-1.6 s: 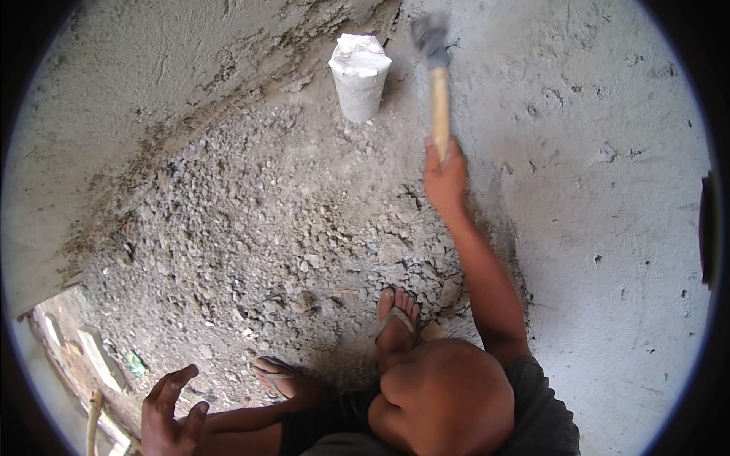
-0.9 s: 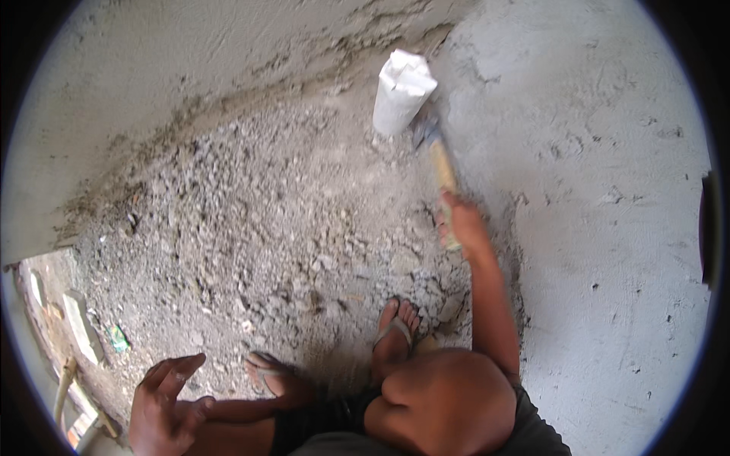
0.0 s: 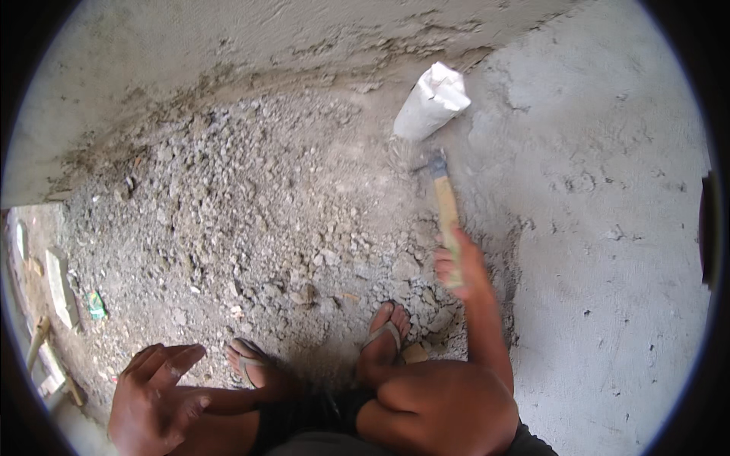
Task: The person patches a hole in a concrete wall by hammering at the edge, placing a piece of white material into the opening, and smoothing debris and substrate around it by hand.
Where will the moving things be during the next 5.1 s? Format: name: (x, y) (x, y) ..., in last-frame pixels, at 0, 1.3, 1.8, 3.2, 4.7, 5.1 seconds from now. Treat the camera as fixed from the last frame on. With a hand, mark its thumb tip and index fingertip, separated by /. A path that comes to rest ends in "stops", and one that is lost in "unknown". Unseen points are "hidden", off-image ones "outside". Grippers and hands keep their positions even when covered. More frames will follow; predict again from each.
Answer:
hatchet with wooden handle: (445, 196) (413, 145) (411, 139) (410, 151) (289, 301) (289, 301)
left hand: (208, 407)/(194, 354) (215, 410)/(197, 359) (211, 411)/(194, 368) (209, 418)/(197, 376) (215, 361)/(219, 305) (213, 366)/(216, 312)
right hand: (447, 220)/(432, 236) (434, 200)/(446, 199) (423, 192)/(437, 189) (430, 213)/(440, 214) (418, 159)/(429, 148) (385, 156)/(391, 149)

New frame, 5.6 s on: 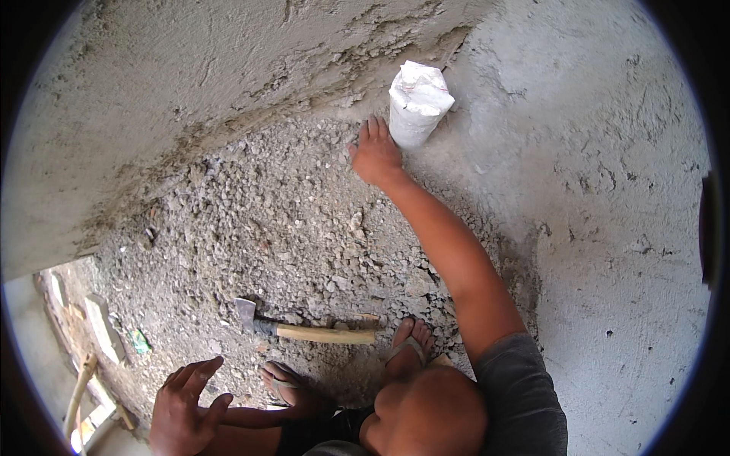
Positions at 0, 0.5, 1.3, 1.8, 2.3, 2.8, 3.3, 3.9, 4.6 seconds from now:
left hand: (225, 403)/(209, 368) (225, 393)/(208, 356) (225, 397)/(214, 359) (222, 406)/(210, 367) (224, 403)/(212, 366) (229, 409)/(212, 373) (225, 408)/(215, 372) (234, 402)/(222, 364) (228, 392)/(219, 355)
right hand: (348, 145)/(359, 129) (353, 154)/(358, 144) (364, 154)/(365, 142) (401, 204)/(403, 193) (385, 190)/(391, 174) (327, 251)/(327, 244) (342, 156)/(359, 142) (341, 140)/(359, 125) (336, 161)/(353, 142)

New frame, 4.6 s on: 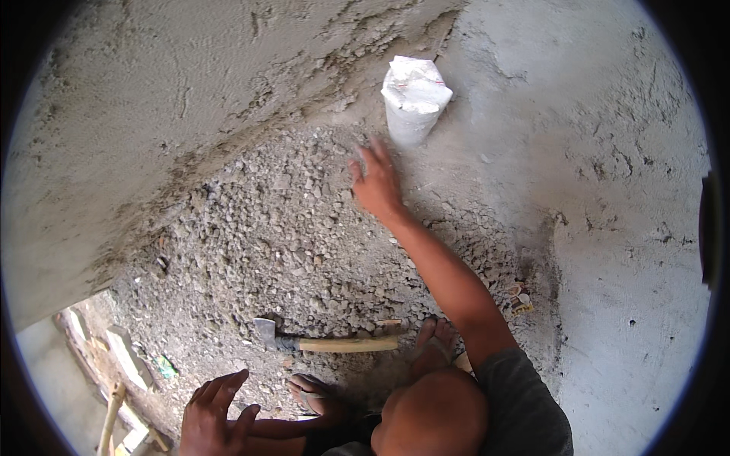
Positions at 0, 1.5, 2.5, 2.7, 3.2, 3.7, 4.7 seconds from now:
right hand: (347, 165)/(362, 143) (328, 161)/(336, 138) (333, 175)/(339, 159) (319, 239)/(317, 213) (440, 137)/(446, 113) (429, 125)/(428, 105) (412, 167)/(415, 146)

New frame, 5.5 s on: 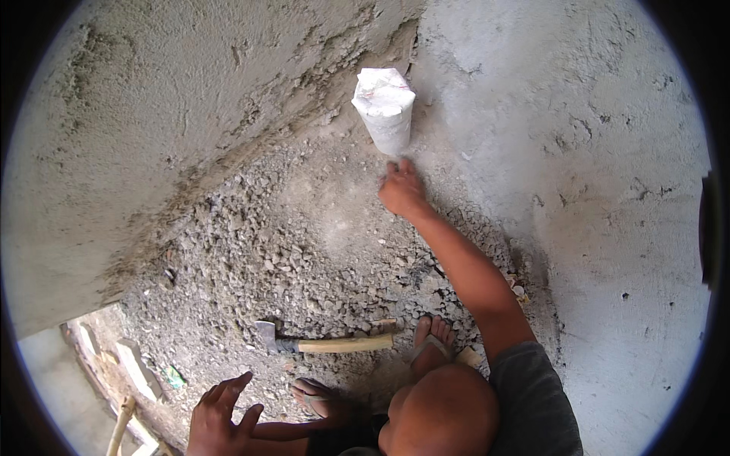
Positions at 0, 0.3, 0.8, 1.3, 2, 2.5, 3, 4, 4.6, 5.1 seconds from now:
left hand: (259, 410)/(247, 381) (265, 413)/(253, 383) (268, 405)/(256, 374) (260, 407)/(247, 377) (265, 423)/(251, 386) (282, 430)/(266, 397) (301, 441)/(291, 409) (267, 438)/(260, 402) (263, 436)/(256, 402) (272, 440)/(264, 406)
right hand: (387, 178)/(396, 165) (367, 182)/(376, 164) (351, 163)/(360, 145) (307, 236)/(303, 235) (365, 107)/(373, 59) (380, 98)/(385, 53) (379, 95)/(389, 52) (390, 129)/(398, 119) (358, 154)/(362, 150) (331, 273)/(319, 256)

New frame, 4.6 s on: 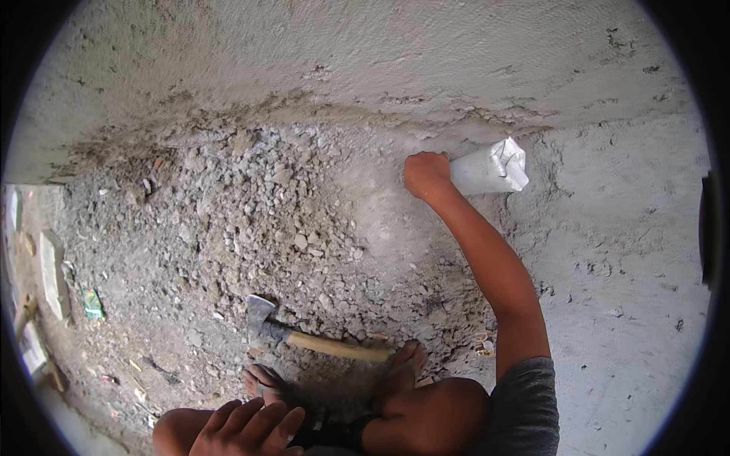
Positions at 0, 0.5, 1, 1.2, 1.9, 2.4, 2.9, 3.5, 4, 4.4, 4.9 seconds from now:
hatchet with wooden handle: (309, 342) (309, 342) (313, 329) (406, 261) (513, 215) (486, 203) (464, 192) (437, 209) (464, 256) (484, 263) (543, 302)
left hand: (292, 450)/(295, 412) (301, 454)/(304, 415) outside/(329, 432) outside/(332, 436) outside/(343, 433) outside/(343, 431) outside/(337, 433) outside/(333, 430) outside/(319, 435) stops
right hand: (416, 174)/(418, 171) (356, 273)/(352, 252) (365, 352)/(355, 331) (417, 332)/(414, 298) (489, 272)/(489, 253) (475, 268)/(479, 259) (464, 249)/(471, 241) (448, 239)/(457, 238) (474, 293)/(485, 292) (476, 297)/(484, 293) (495, 311)/(498, 302)

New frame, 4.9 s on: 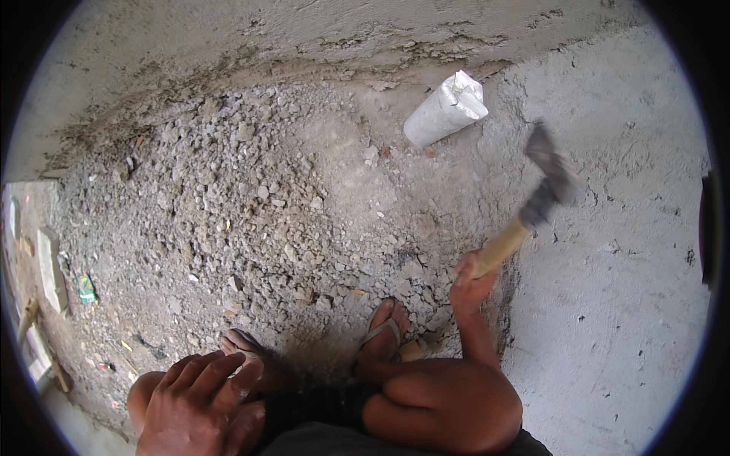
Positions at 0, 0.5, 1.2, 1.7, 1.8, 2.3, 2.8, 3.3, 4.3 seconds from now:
hatchet with wooden handle: (514, 233) (523, 204) (464, 190) (455, 201) (461, 200) (457, 207) (282, 273) stops
flat white rectangular piece: hidden hidden hidden hidden hidden (415, 182) (420, 174) (358, 177) (147, 218)
left hand: (258, 414)/(255, 370) (261, 413)/(259, 369) (271, 405)/(264, 358) (268, 412)/(262, 367) (260, 413)/(254, 369) (257, 409)/(250, 365) (264, 406)/(259, 362) (266, 413)/(255, 371) (266, 346)/(254, 311)
right hand: (468, 255)/(471, 247) (471, 247)/(472, 244) (460, 232)/(466, 238) (450, 230)/(438, 244) (463, 226)/(449, 243) (459, 247)/(445, 259) (406, 213)/(413, 201) (354, 180)/(375, 167) (379, 144)/(371, 130)

